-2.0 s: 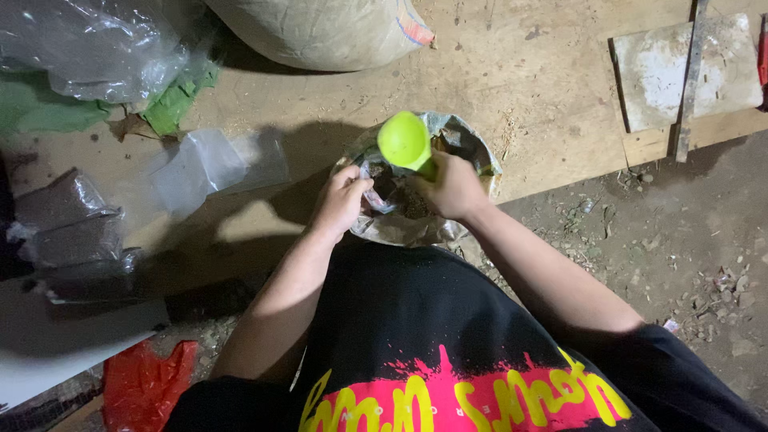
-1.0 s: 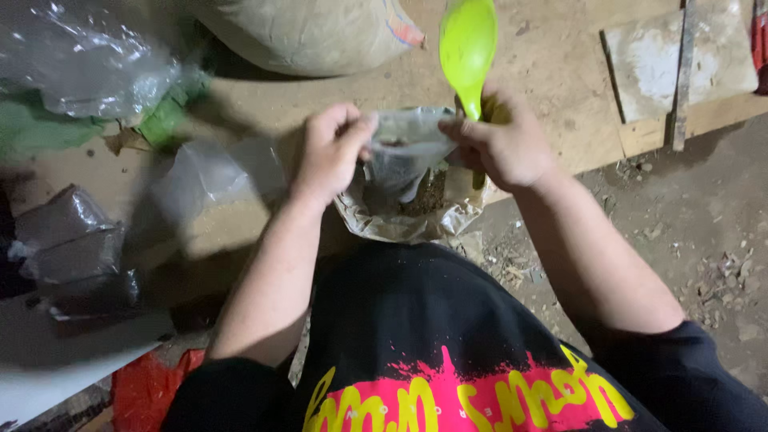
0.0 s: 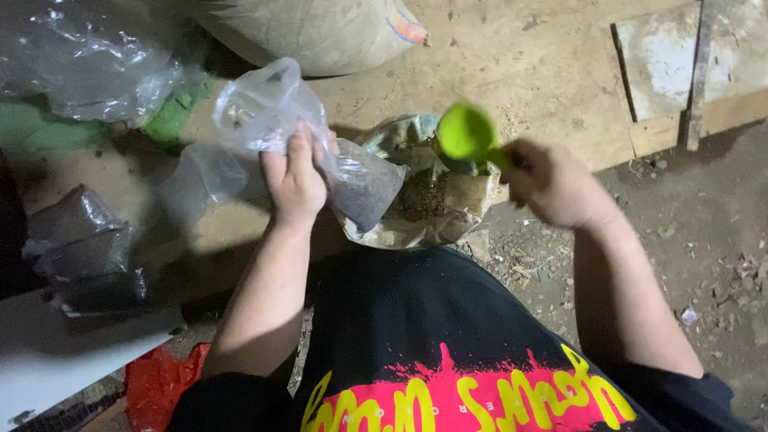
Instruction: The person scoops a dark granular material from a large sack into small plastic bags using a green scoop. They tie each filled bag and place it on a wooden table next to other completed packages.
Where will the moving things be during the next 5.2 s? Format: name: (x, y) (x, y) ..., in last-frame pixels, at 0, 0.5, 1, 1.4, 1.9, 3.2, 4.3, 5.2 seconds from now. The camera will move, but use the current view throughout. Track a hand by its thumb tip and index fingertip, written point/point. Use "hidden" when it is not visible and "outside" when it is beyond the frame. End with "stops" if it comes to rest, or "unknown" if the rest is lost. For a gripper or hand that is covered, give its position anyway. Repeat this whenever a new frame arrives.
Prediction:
green plastic scoop: (474, 139) (392, 199) (420, 162) stops
small clear plastic bag of dark granules: (342, 172) (326, 168) (328, 170) (403, 162) (423, 155) (383, 79) (408, 106) (391, 134)
left hand: (299, 130)/(313, 139) (278, 136)/(298, 134) (286, 133)/(307, 129) (402, 151)/(410, 133) (410, 195)/(405, 143) (355, 62)/(371, 42) (426, 75)/(425, 58) (394, 78)/(398, 98)
right hand: (500, 171)/(491, 161) (421, 213)/(430, 208) (413, 177)/(412, 160) (409, 174)/(404, 148) (434, 142)/(438, 148) (429, 30)/(421, 19) (407, 23)/outside outside

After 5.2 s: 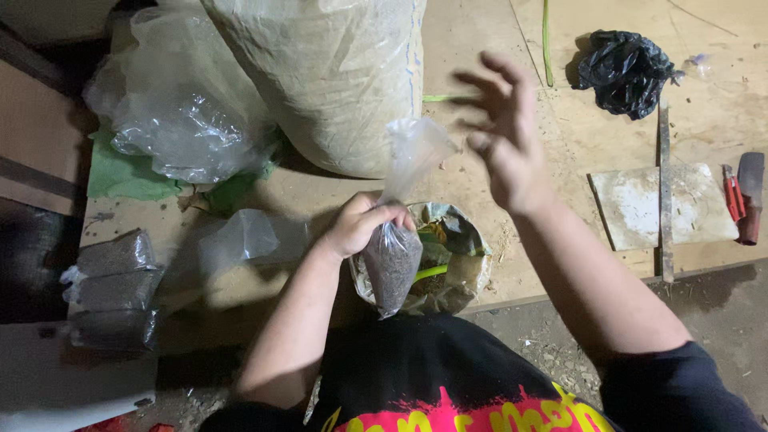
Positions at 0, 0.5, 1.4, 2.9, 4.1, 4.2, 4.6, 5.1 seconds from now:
small clear plastic bag of dark granules: (391, 250) (387, 276) (426, 240) (413, 229) (407, 295) (407, 296) (408, 286) (412, 280)
left hand: (396, 209)/(399, 223) (400, 254)/(414, 251) (420, 264)/(436, 186) (426, 233)/(435, 200) (403, 293)/(414, 279) (404, 285)/(416, 278) (411, 256)/(426, 219) (415, 248)/(418, 248)
right hand: (464, 133)/(472, 62) (406, 244)/(413, 217) (434, 204)/(437, 189) (430, 226)/(442, 224) (409, 266)/(412, 266) (411, 266)/(417, 270) (417, 265)/(421, 256) (424, 252)/(432, 248)

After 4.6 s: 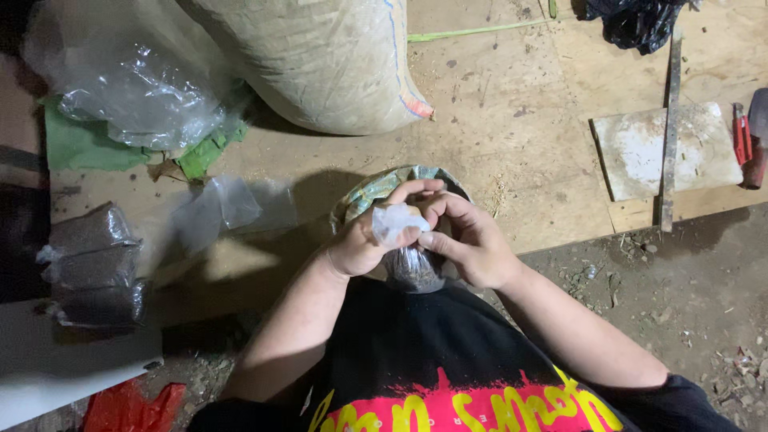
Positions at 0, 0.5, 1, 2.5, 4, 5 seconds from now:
small clear plastic bag of dark granules: (414, 262) (418, 254) (411, 257) (411, 188) (358, 241) (391, 252)
left hand: (418, 231)/(434, 188) (421, 219)/(425, 219) (417, 226)/(386, 149) (413, 139)/(409, 122) (336, 209)/(311, 189) (371, 216)/(369, 203)
right hand: (423, 238)/(428, 228) (431, 224)/(440, 219) (431, 246)/(420, 227) (435, 152)/(444, 117) (366, 209)/(357, 212) (399, 198)/(427, 175)

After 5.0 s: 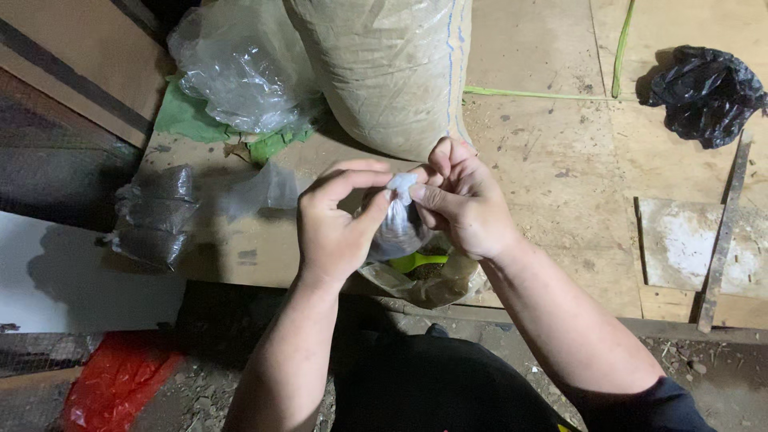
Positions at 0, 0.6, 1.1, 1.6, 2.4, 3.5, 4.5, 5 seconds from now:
small clear plastic bag of dark granules: (397, 226) (425, 233) (435, 236) (416, 196) (375, 178) (387, 153) (389, 178) (384, 209)
left hand: (387, 193)/(387, 179) (415, 190)/(405, 190) (428, 176)/(418, 181) (421, 146)/(418, 137) (375, 121)/(368, 117) (397, 127)/(393, 116) (400, 154)/(396, 135) (413, 163)/(407, 157)
right hand: (413, 186)/(438, 171) (432, 202)/(452, 172) (444, 198)/(437, 187) (437, 172)/(423, 174) (397, 148)/(384, 133) (412, 137)/(404, 134) (418, 156)/(406, 158) (414, 166)/(412, 167)

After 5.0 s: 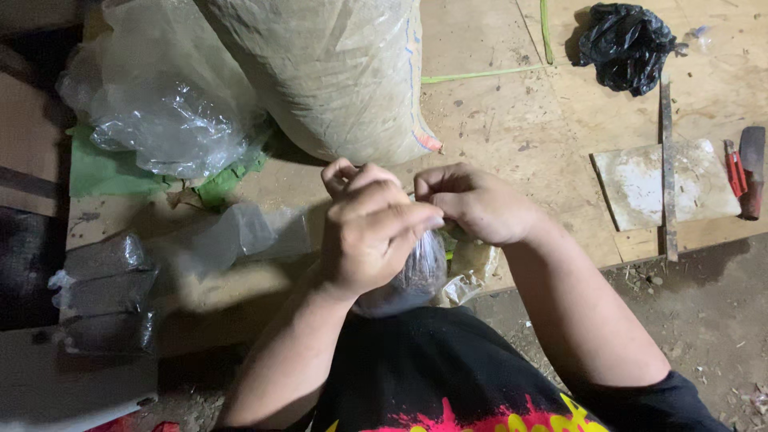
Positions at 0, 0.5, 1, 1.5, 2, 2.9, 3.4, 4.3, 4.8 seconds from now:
small clear plastic bag of dark granules: (410, 274) (393, 226) (388, 223) (380, 220) (394, 252) (373, 290) (371, 307) (395, 311) (408, 317)
left hand: (437, 222)/(431, 219) (402, 188)/(401, 182) (390, 175)/(384, 175) (379, 175)/(375, 174) (347, 180)/(343, 178) (400, 321)/(355, 264) (337, 287)/(324, 279) (369, 289)/(361, 288) (375, 295)/(371, 286)
right hand: (424, 210)/(421, 212) (401, 214)/(402, 197) (402, 215)/(392, 200) (382, 208)/(377, 200) (378, 225)/(376, 211) (367, 242)/(354, 244) (355, 268)/(355, 267) (380, 288)/(374, 281) (396, 300)/(386, 282)

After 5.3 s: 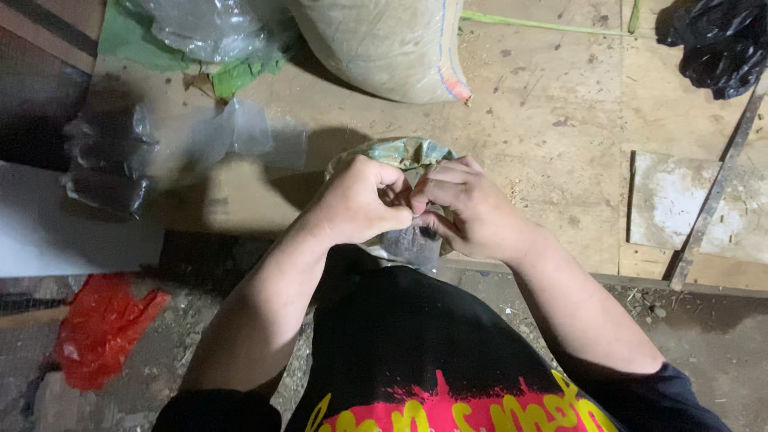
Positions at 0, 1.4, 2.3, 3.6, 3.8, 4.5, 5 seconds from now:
small clear plastic bag of dark granules: (412, 241) (404, 230) (279, 216) (181, 200) (181, 185) (160, 131) (104, 91)
left hand: (409, 214)/(405, 209) (396, 201)/(390, 195) (296, 253)/(272, 211) (175, 227)/(158, 203) (163, 214)/(155, 197) (131, 149)/(122, 143) (66, 113)/(60, 107)
right hand: (421, 225)/(422, 214) (402, 220)/(411, 184) (308, 238)/(293, 204) (225, 205)/(221, 191) (223, 188)/(222, 180) (194, 154)/(199, 141) (123, 102)/(146, 81)

